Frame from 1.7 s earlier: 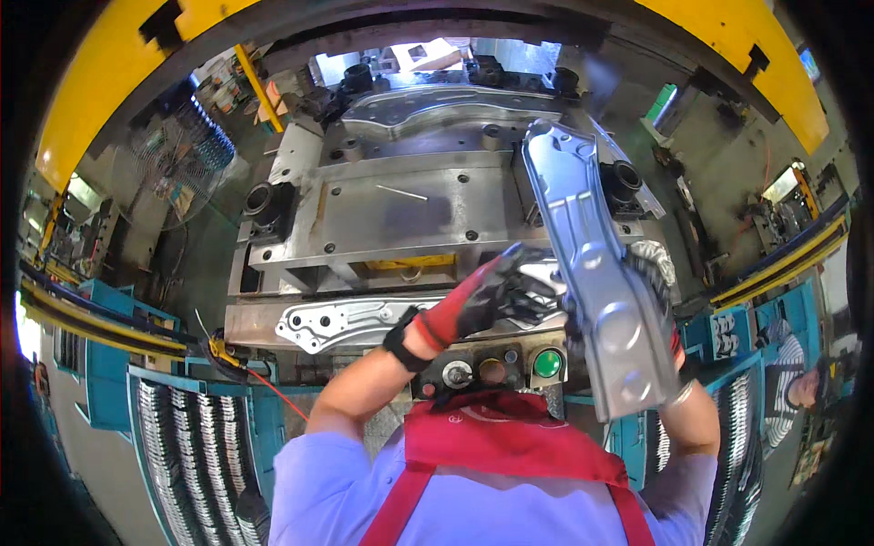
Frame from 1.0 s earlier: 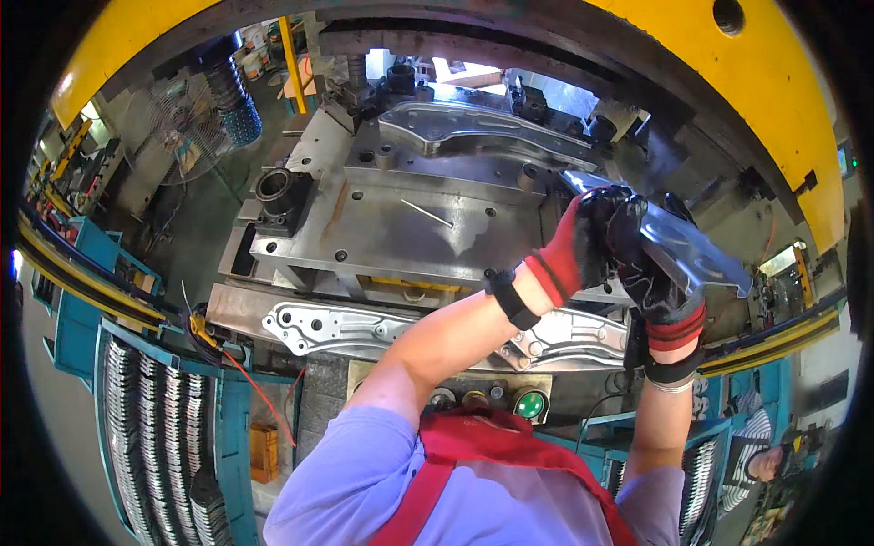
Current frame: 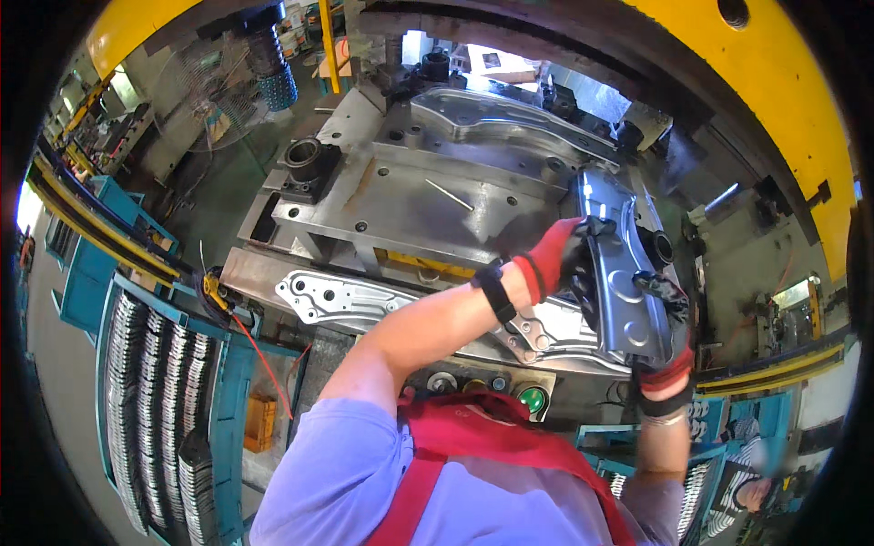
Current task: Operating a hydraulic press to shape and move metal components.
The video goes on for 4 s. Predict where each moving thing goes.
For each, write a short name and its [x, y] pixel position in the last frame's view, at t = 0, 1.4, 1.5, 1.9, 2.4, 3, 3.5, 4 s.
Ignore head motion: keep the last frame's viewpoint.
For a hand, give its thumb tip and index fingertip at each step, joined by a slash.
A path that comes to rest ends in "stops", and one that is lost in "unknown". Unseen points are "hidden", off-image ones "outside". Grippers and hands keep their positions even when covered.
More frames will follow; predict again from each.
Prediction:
curved stamped steel panel: [617, 263] [546, 252] [550, 253] [540, 252] [548, 314] [566, 322] [552, 329] [552, 329]
curved stamped steel panel: [512, 119] [520, 102] [529, 105] [522, 96] [504, 173] [474, 210] [478, 218] [483, 170]
left hand: [597, 224]/[612, 234] [515, 149]/[532, 96] [523, 130]/[536, 95] [513, 104]/[527, 93] [476, 178]/[500, 157] [458, 215]/[489, 199] [474, 224]/[494, 212] [495, 224]/[516, 198]
right hand: [656, 291]/[643, 276] [579, 320]/[577, 300] [573, 317]/[573, 299] [558, 323]/[560, 310] [572, 416]/[588, 392] [610, 355]/[614, 331] [608, 342]/[634, 313] [536, 309]/[581, 238]

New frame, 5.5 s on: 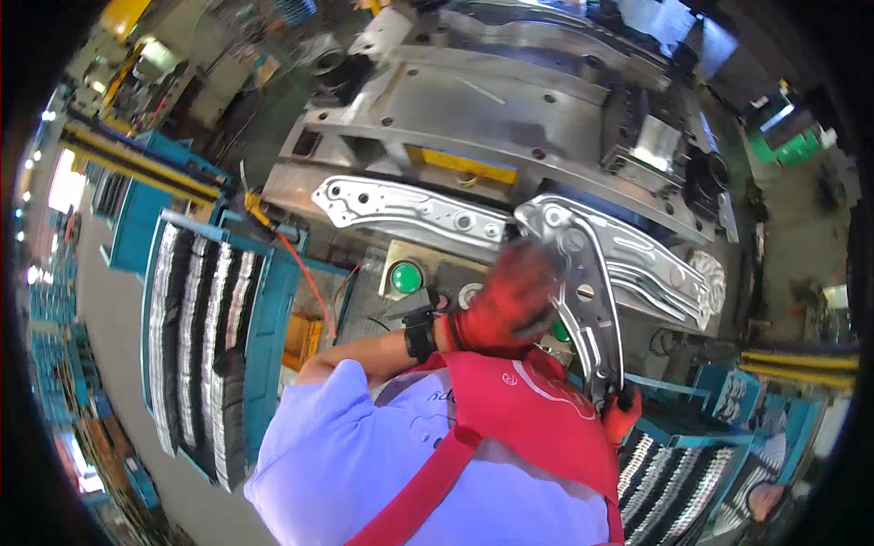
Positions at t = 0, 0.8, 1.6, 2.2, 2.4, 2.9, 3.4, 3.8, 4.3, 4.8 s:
curved stamped steel panel: [587, 293] [617, 242] stops
stamped steel bracket with holes: [410, 207] [386, 217] [401, 195] [393, 188] [396, 193] [415, 204] stops
left hand: [554, 310]/[574, 276] [390, 242]/[400, 188] [377, 215]/[398, 170] [378, 207]/[391, 163] [373, 216]/[390, 167] [396, 223]/[415, 176] [497, 245]/[504, 217] [479, 225]/[494, 223] [483, 295]/[499, 286] [486, 313]/[493, 298]
right hand: [616, 390]/[627, 379] [599, 338]/[609, 320] [539, 400]/[539, 402] [534, 392]/[531, 393] [521, 374]/[519, 376] [517, 381]/[516, 383] [513, 384]/[512, 387] [517, 374]/[516, 377] stops

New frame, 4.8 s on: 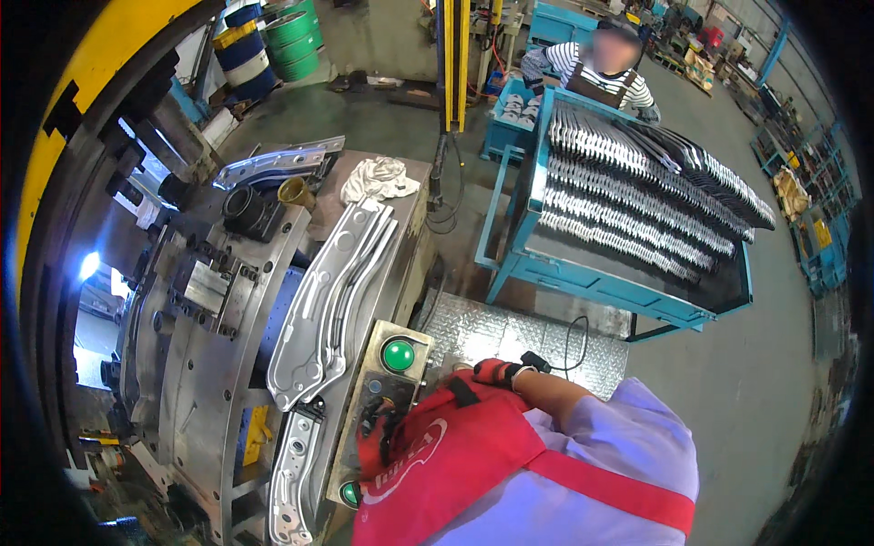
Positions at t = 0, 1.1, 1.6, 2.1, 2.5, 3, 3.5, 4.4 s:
left hand: [388, 429]/[377, 418] [394, 431]/[384, 413] [391, 426]/[386, 410] [407, 416]/[395, 396] [229, 424]/[212, 415] [198, 418]/[192, 400] [313, 438]/[296, 415] [387, 394]/[368, 388]

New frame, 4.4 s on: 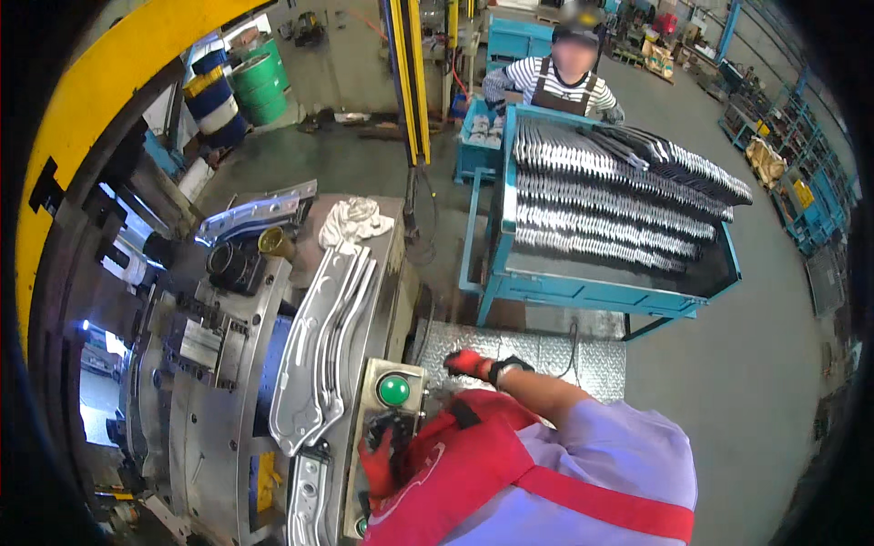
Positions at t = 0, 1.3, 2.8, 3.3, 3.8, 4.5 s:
left hand: [387, 428]/[369, 425] [383, 450]/[370, 443] [378, 458]/[359, 452] [205, 467]/[202, 460] [193, 459]/[184, 446] [311, 457]/[300, 432]
right hand: [447, 368]/[450, 369] [349, 360]/[362, 373] [468, 372]/[470, 376] [458, 384]/[458, 385] [447, 396]/[445, 394] [320, 443]/[310, 419]

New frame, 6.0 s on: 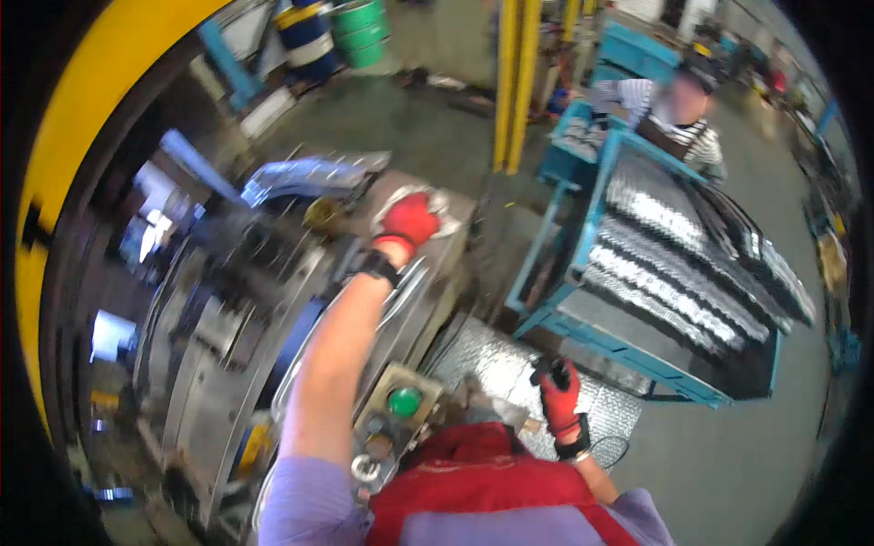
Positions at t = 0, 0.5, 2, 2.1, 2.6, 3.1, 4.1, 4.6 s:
thin metal rod: [526, 375] [570, 369] [142, 364] [138, 355] [134, 345] [148, 362] hidden [202, 417]
white cloth rag: [417, 212] [399, 215] hidden hidden hidden hidden [403, 220] [403, 220]
left hand: [442, 217]/[430, 201] [402, 209]/[399, 209] [321, 484]/[304, 474] [315, 482]/[296, 474] [306, 477]/[289, 467] [301, 478]/[284, 468] [331, 488]/[318, 473] [354, 471]/[347, 457]
right hand: [541, 374]/[542, 366] [591, 385]/[591, 383] [130, 379]/[123, 361] [126, 369]/[123, 352] [122, 363]/[122, 351] [142, 372]/[138, 361] [208, 405]/[199, 398] [345, 296]/[343, 274]

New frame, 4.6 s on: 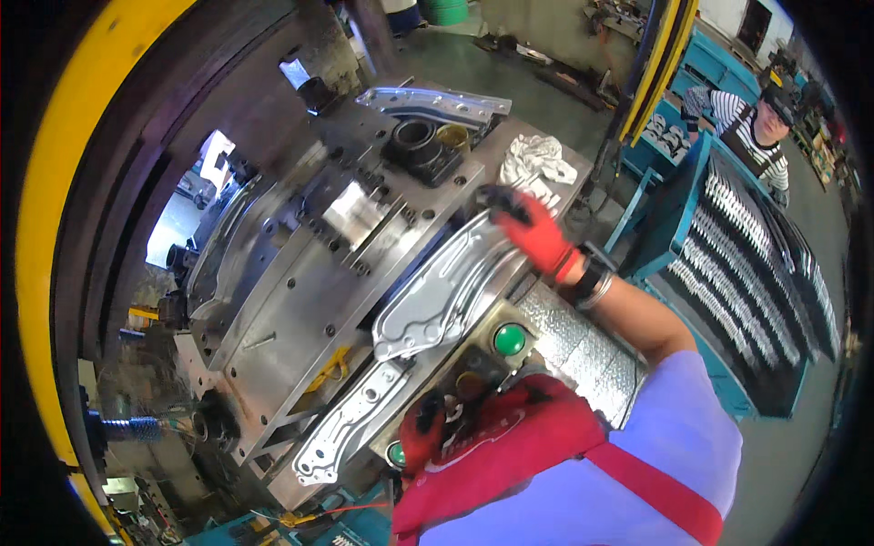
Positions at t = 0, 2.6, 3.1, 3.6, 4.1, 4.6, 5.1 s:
white cloth rag: [537, 165] [541, 311] [535, 308] [571, 316] [581, 115] [548, 168] [548, 168]
left hand: [442, 412]/[433, 397] [540, 347]/[540, 312] [530, 353]/[541, 338] [572, 364]/[559, 317] [514, 370]/[496, 340] [518, 366]/[501, 339] [510, 314]/[499, 280]
right hand: [498, 217]/[494, 196] [554, 339]/[534, 331] [559, 332]/[541, 322] [587, 328]/[584, 294] [594, 146]/[610, 122] [596, 323]/[600, 322] [587, 354]/[585, 359]

